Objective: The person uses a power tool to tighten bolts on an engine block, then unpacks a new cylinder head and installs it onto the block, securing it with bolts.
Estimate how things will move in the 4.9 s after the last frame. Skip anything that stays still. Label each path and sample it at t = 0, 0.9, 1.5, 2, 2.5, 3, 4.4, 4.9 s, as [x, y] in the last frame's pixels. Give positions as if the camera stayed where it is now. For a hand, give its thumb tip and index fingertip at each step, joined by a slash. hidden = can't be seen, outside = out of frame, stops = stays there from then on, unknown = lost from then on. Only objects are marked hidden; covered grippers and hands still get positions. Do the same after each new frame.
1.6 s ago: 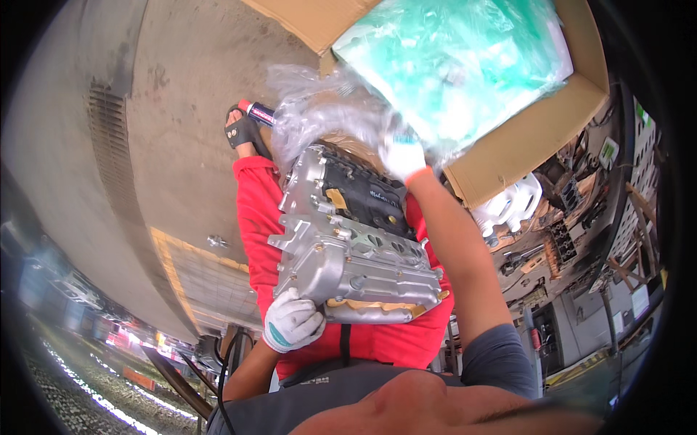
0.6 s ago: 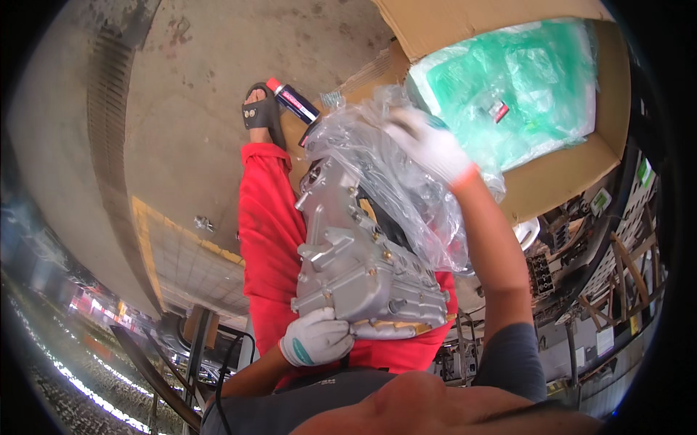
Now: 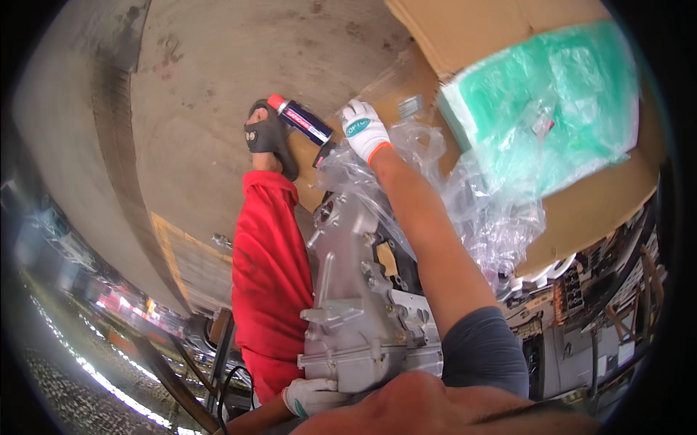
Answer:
silver and black engine assembly: [362, 294] [412, 269] [456, 189] [458, 172] [474, 188] [485, 188] stops
small clear bag of metal studs: [346, 111] [378, 401] hidden hidden hidden [348, 352] hidden [421, 265]
left hand: [346, 399]/[347, 398] [394, 376]/[397, 390] [569, 218]/[558, 190] [567, 112]/[552, 99] [598, 131]/[589, 104] [342, 353]/[349, 339] [360, 243]/[358, 221] [420, 270]/[425, 242]
right hand: [355, 123]/[347, 114] [501, 311]/[504, 297] [554, 202]/[551, 190] [555, 153]/[550, 145] [546, 328]/[551, 309] [343, 362]/[361, 344] [371, 311]/[377, 301] [425, 288]/[426, 277]

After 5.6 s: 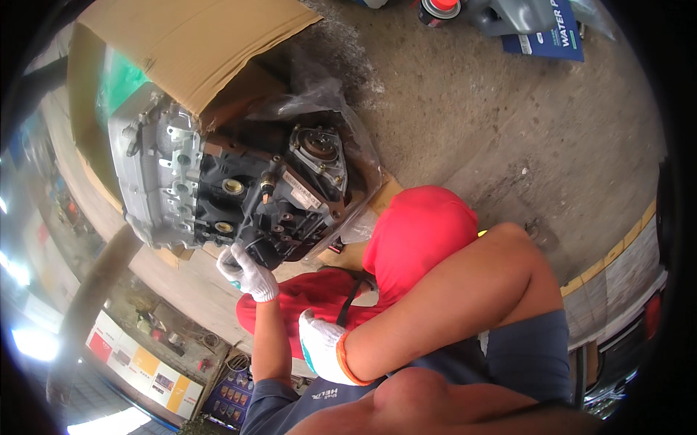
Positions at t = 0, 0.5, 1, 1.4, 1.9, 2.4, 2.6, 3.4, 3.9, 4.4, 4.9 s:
small clear bag of metal studs: [232, 264] [237, 267] [238, 267] [238, 266] [247, 260] [237, 285] [235, 294] [243, 298] [235, 287] [244, 300] [245, 302]
left hand: [233, 248]/[232, 250] [241, 250]/[237, 252] [242, 248]/[239, 251] [242, 246]/[238, 248] [250, 245]/[243, 241] [223, 283]/[230, 274] [222, 290]/[228, 282] [220, 286]/[230, 287] [212, 276]/[223, 280] [224, 290]/[242, 283] [226, 290]/[243, 287]
right hand: [335, 358]/[329, 347] [337, 344]/[332, 332] [345, 342]/[334, 329] [342, 335]/[343, 326] [295, 305]/[300, 298] [237, 298]/[246, 282] [235, 308]/[239, 296] [239, 300]/[235, 291] [245, 334]/[247, 328] [240, 311]/[248, 301] [236, 302]/[245, 306]

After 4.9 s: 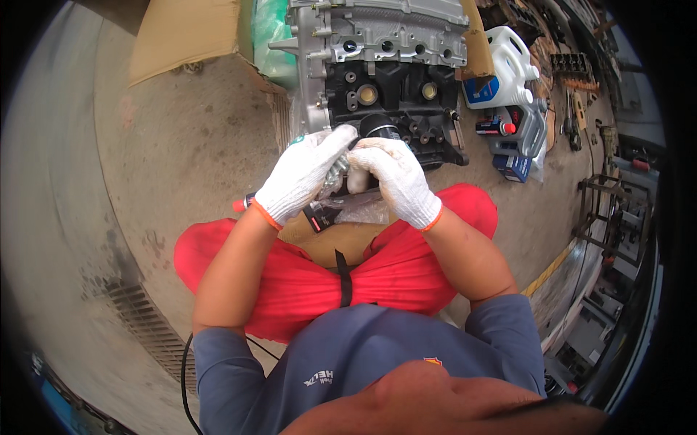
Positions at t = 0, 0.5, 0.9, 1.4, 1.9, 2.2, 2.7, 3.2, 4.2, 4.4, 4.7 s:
small clear bag of metal studs: [337, 171] [340, 157] [348, 140] [352, 156] [340, 139] [339, 149] [335, 150] [340, 147] [323, 136] [323, 138] [292, 123]
left hand: [348, 131]/[353, 152] [341, 118]/[353, 137] [351, 134]/[342, 126] [353, 144]/[350, 133] [326, 117]/[329, 115] [333, 114]/[334, 114] [332, 113]/[341, 124] [334, 110]/[339, 120] [301, 92]/[319, 104] [304, 93]/[321, 104] [267, 86]/[288, 103]
right hand: [353, 154]/[349, 171] [354, 134]/[349, 141] [360, 128]/[339, 128] [362, 125]/[342, 132] [370, 117]/[349, 114] [348, 128]/[341, 120] [353, 125]/[343, 129] [353, 122]/[342, 125] [350, 122]/[331, 117] [345, 127]/[329, 118] [350, 123]/[339, 117]

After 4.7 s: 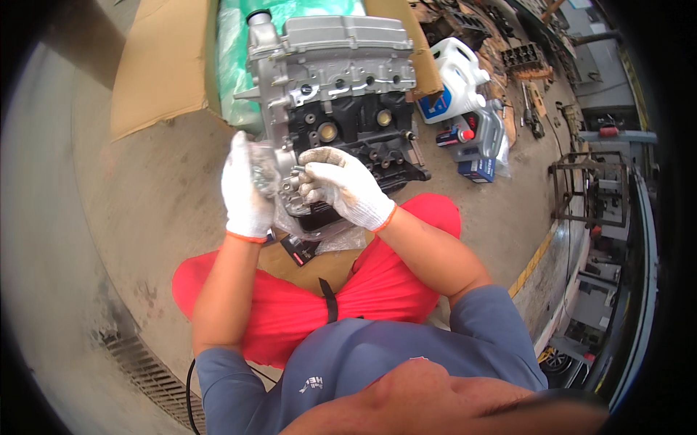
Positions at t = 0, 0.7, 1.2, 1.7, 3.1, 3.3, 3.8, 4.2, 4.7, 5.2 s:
small clear bag of metal studs: [265, 169] [297, 178] [308, 177] [304, 176] [306, 173] [306, 171] [307, 170] [313, 168] [307, 169] [300, 175]
small metal stud: [298, 169] [329, 122] [407, 78] [399, 69] [401, 76] [401, 72] [391, 80] [405, 87] [413, 88] [420, 89]
left hand: [239, 137]/[259, 151] [287, 149]/[295, 153] [303, 152]/[305, 156] [299, 153]/[300, 156] [300, 150]/[301, 151] [301, 150]/[302, 150] [299, 149]/[300, 150] [303, 149]/[301, 150] [302, 147]/[301, 149] [294, 150]/[296, 153]
right hand: [315, 163]/[305, 158] [349, 122]/[335, 120] [409, 82]/[404, 65] [399, 75]/[402, 67] [401, 82]/[404, 77] [404, 79]/[405, 75] [396, 84]/[397, 88] [406, 83]/[398, 83] [441, 85]/[443, 85] [420, 89]/[424, 89]

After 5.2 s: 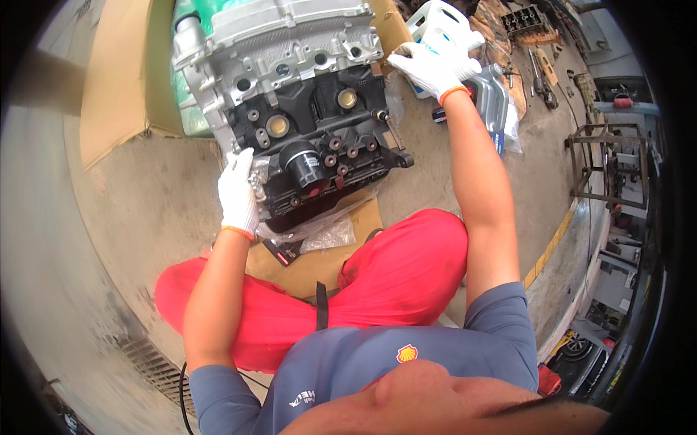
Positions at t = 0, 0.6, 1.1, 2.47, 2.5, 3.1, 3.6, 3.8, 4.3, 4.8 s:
small clear bag of metal studs: [258, 177] [257, 178] [261, 176] [260, 179] [260, 179] [255, 181] [251, 183] [281, 161] [261, 158] [252, 159]
small metal stud: [390, 59] [365, 41] [386, 39] [379, 44] [378, 43] [380, 46] [367, 51] [366, 55] [362, 60] [348, 49]
left hand: [247, 152]/[252, 154] [246, 154]/[249, 156] [252, 153]/[254, 155] [249, 156]/[256, 154] [249, 156]/[256, 154] [245, 159]/[251, 156] [238, 155]/[247, 161] [266, 134]/[269, 148] [268, 137]/[264, 157] [261, 146]/[257, 164]
right hand: [389, 59]/[397, 58] [366, 43]/[375, 40] [391, 40]/[400, 40] [385, 50]/[384, 42] [385, 50]/[384, 42] [386, 50]/[385, 40] [378, 58]/[378, 56] [381, 66]/[381, 63] [363, 59]/[367, 70] [349, 45]/[347, 60]

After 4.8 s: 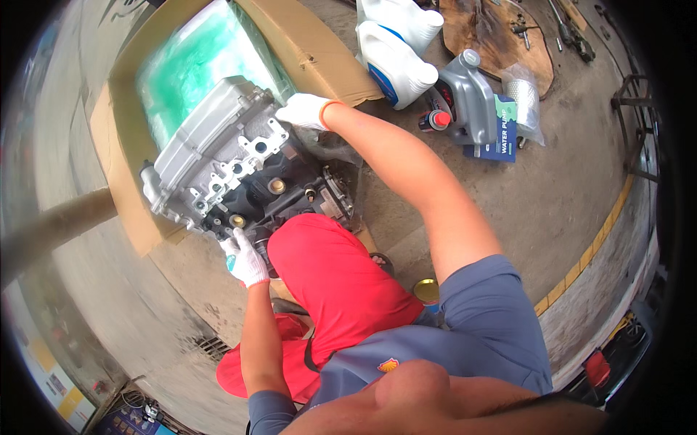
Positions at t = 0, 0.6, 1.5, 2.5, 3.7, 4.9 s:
small metal stud: [277, 115] [287, 124] [276, 110] [280, 98] [284, 108] [277, 114]
right hand: [271, 117]/[285, 121] [286, 120]/[288, 131] [277, 108]/[285, 113] [278, 96]/[282, 108] [285, 107]/[292, 109] [284, 120]/[293, 127]

